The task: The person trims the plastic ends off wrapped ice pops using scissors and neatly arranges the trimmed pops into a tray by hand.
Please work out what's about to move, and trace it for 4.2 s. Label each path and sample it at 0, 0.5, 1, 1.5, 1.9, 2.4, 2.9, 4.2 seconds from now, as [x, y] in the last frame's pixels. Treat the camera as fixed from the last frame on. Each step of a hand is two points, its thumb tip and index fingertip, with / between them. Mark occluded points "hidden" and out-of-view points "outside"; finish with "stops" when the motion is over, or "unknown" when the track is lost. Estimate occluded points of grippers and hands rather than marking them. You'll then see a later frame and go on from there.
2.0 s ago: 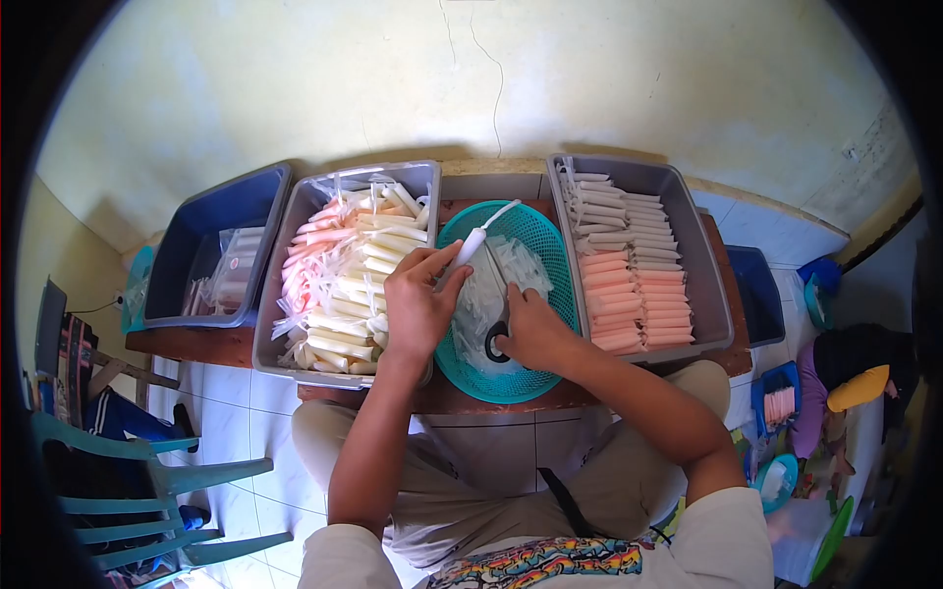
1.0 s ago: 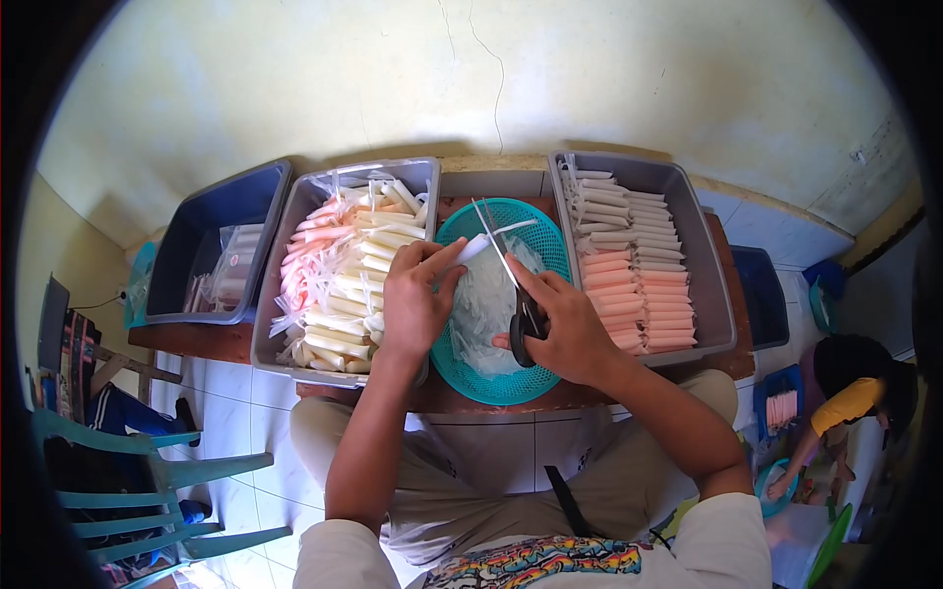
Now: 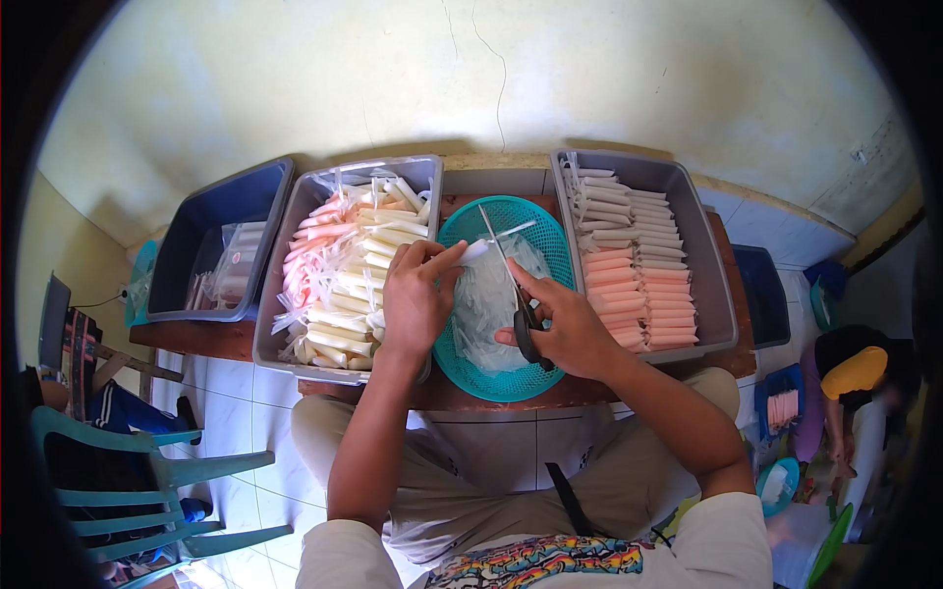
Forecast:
black-handled scissors: [517, 292] [517, 289] [507, 290] [500, 295] [498, 298] [509, 298] stops
white wrapped ice pop: [467, 255] [464, 255] [464, 240] [472, 248] [474, 254] [495, 266] [588, 237] [659, 262]
left hand: [454, 272]/[462, 245] [452, 271]/[458, 245] [464, 258]/[459, 227] [480, 271]/[461, 212] [486, 275]/[462, 209] [503, 270]/[467, 228] [567, 234]/[550, 213] [635, 271]/[648, 247]
right hand: [499, 345]/[510, 260] [494, 336]/[513, 262] [486, 328]/[515, 268] [495, 336]/[508, 280] [499, 339]/[507, 294] [510, 308]/[514, 277] [611, 260]/[608, 241] [685, 253]/[679, 253]

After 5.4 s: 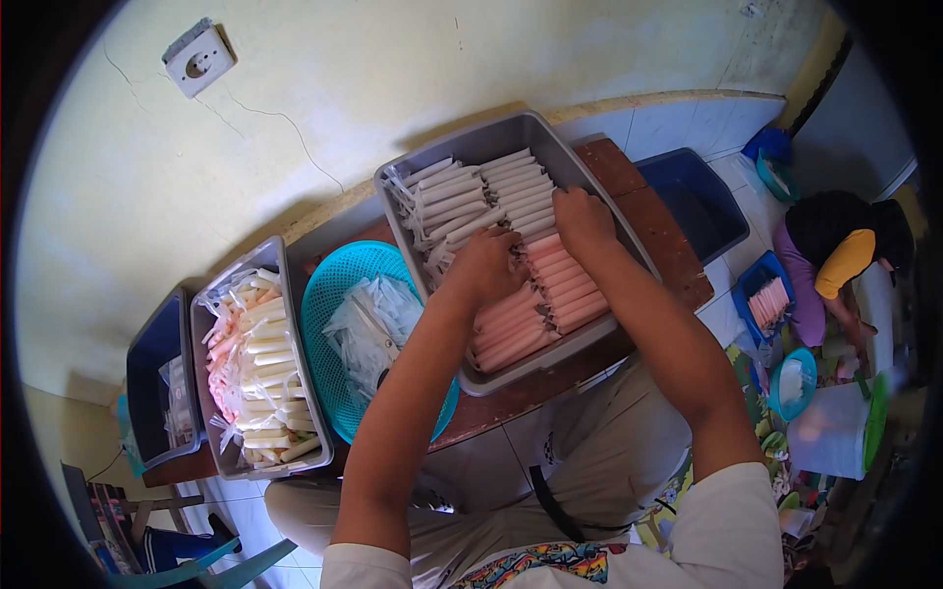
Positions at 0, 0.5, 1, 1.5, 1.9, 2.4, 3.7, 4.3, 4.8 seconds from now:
white wrapped ice pop: hidden hidden hidden hidden hidden hidden [462, 236] [451, 228] [413, 260]
left hand: [517, 269]/[518, 236] [525, 276]/[519, 240] [520, 267]/[518, 232] [504, 233]/[508, 212] [470, 216]/[473, 202] [432, 238]/[429, 222] [443, 243]/[449, 240] [453, 232]/[448, 221] [406, 271]/[400, 250]
right hand: [564, 208]/[563, 204] [565, 211]/[563, 213] [560, 220]/[563, 218] [539, 210]/[542, 190] [506, 210]/[504, 184] [478, 227]/[474, 200] [484, 237]/[481, 224] [456, 230]/[462, 217] [415, 278]/[416, 253]

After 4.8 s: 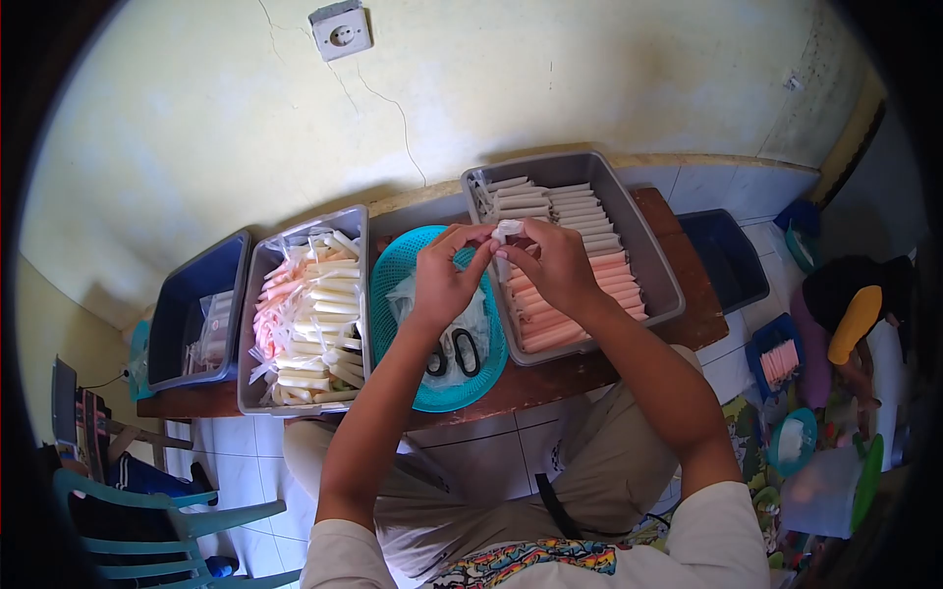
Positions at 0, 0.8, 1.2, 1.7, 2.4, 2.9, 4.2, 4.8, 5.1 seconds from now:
black-handled scissors: [448, 333] [448, 333] [448, 333] [448, 333] [439, 322] [442, 317] [426, 308] stops
white wrapped ice pop: [501, 237] [441, 278] [432, 289] [425, 292] [388, 276] [382, 280] [387, 293] stops
left hand: [493, 244]/[492, 227] [437, 298]/[436, 273] [430, 308]/[426, 284] [422, 310]/[421, 285] [390, 291]/[381, 269] [382, 293]/[374, 270] [388, 307]/[381, 285] stops
right hand: [500, 250]/[503, 233] [445, 257]/[443, 259] [447, 253]/[445, 256] [451, 242]/[452, 249] [435, 351]/[444, 311] [443, 357]/[453, 309] [418, 356]/[421, 279] [414, 355]/[430, 285] [414, 353]/[431, 288]

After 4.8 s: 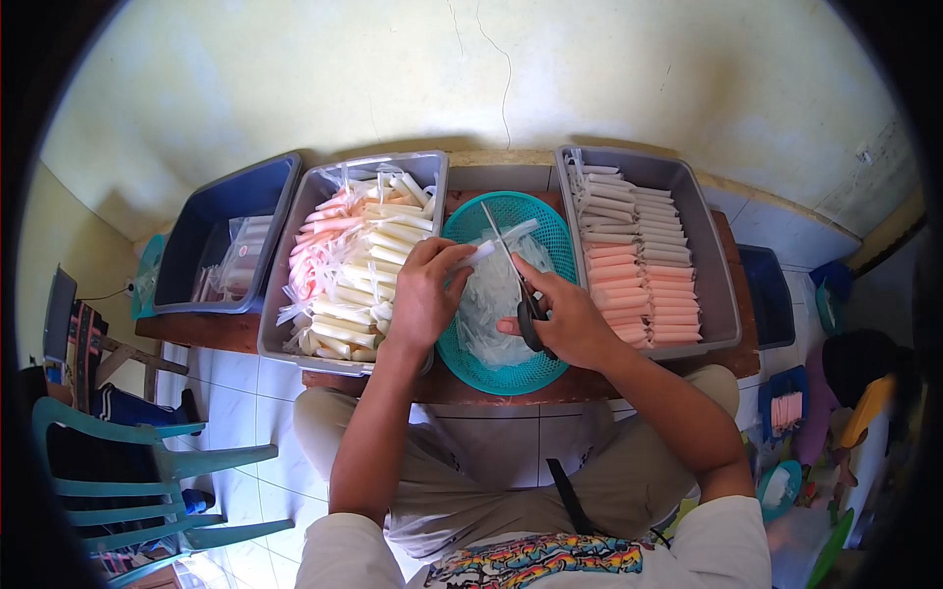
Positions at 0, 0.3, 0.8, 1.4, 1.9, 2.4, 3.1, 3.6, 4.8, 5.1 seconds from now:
black-handled scissors: [520, 286] [521, 288] [522, 287] [504, 288] [499, 289] [503, 294] [525, 293] stops
white wrapped ice pop: [473, 256] [472, 256] [473, 250] [470, 250] [473, 254] [479, 251] [600, 254] [674, 243] [662, 260] [661, 260]
left hand: [466, 274]/[470, 250] [465, 273]/[469, 249] [463, 266]/[467, 239] [465, 266]/[469, 227] [468, 270]/[475, 220] [482, 271]/[478, 215] [591, 259]/[582, 234] [665, 246]/[653, 232] [641, 274]/[646, 254] [644, 277]/[646, 254]
right hand: [495, 332]/[518, 257] [497, 330]/[517, 260] [499, 324]/[520, 256] [493, 327]/[511, 274] [501, 329]/[508, 279] [494, 328]/[504, 288] [619, 275]/[618, 253] [684, 256]/[683, 241] [680, 252]/[675, 255] [682, 253]/[675, 256]

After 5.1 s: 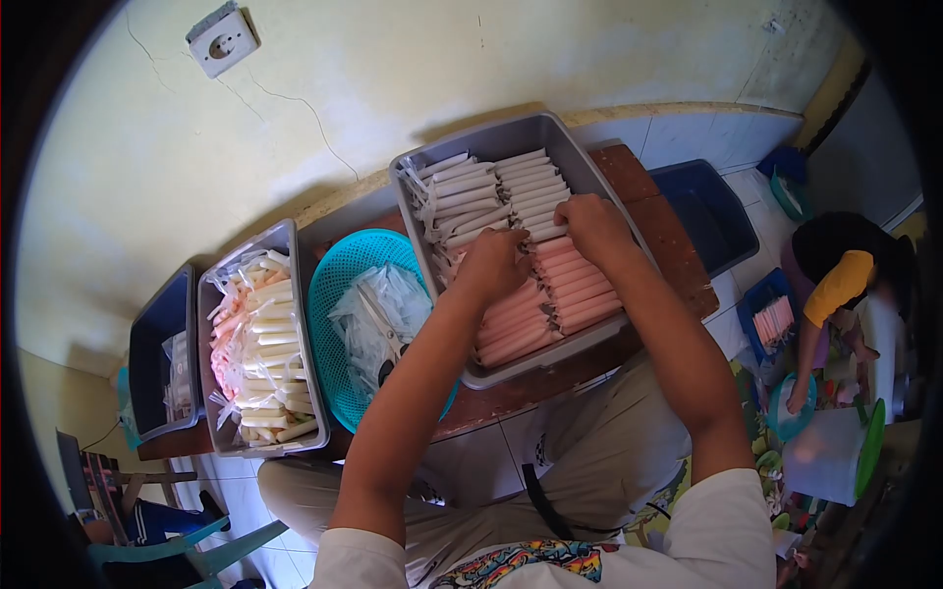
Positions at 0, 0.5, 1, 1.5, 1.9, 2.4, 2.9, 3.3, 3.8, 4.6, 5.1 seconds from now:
left hand: [529, 262]/[526, 234] [532, 265]/[525, 231] [534, 274]/[536, 238] [529, 266]/[526, 221] [533, 266]/[526, 218] [526, 258]/[532, 234] [526, 255]/[530, 234] [519, 231]/[519, 215] [442, 252]/[438, 234] [445, 228]/[441, 213] [445, 235]/[454, 231]
right hand: [568, 216]/[563, 221] [569, 221]/[563, 222] [558, 240]/[563, 215] [556, 240]/[559, 214] [555, 244]/[553, 218] [568, 227]/[557, 216] [571, 236]/[557, 210] [548, 236]/[544, 199] [480, 250]/[471, 207] [485, 224]/[477, 200] [490, 228]/[485, 229]

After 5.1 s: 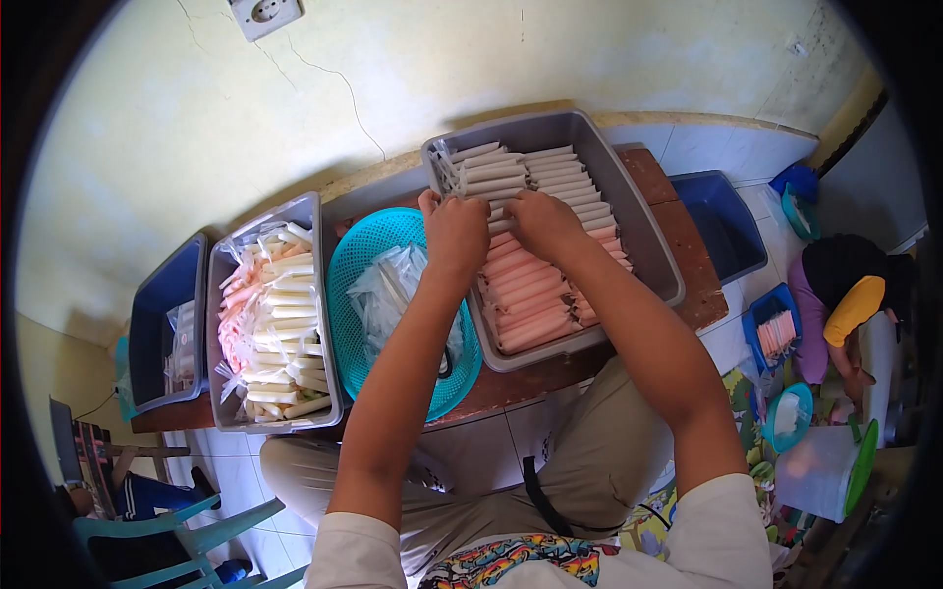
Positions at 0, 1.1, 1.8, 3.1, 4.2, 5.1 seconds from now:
white wrapped ice pop: [498, 215] [475, 224] [400, 272] [389, 297] [343, 294] [322, 291]
left hand: [474, 219]/[482, 217] [456, 218]/[437, 190] [404, 280]/[397, 258] [394, 310]/[390, 287] [350, 304]/[343, 284] [333, 302]/[321, 281]
right hand: [518, 217]/[512, 217] [480, 246]/[480, 223] [412, 266]/[405, 239] [412, 245]/[413, 243] [395, 313]/[389, 265] [416, 347]/[419, 295]

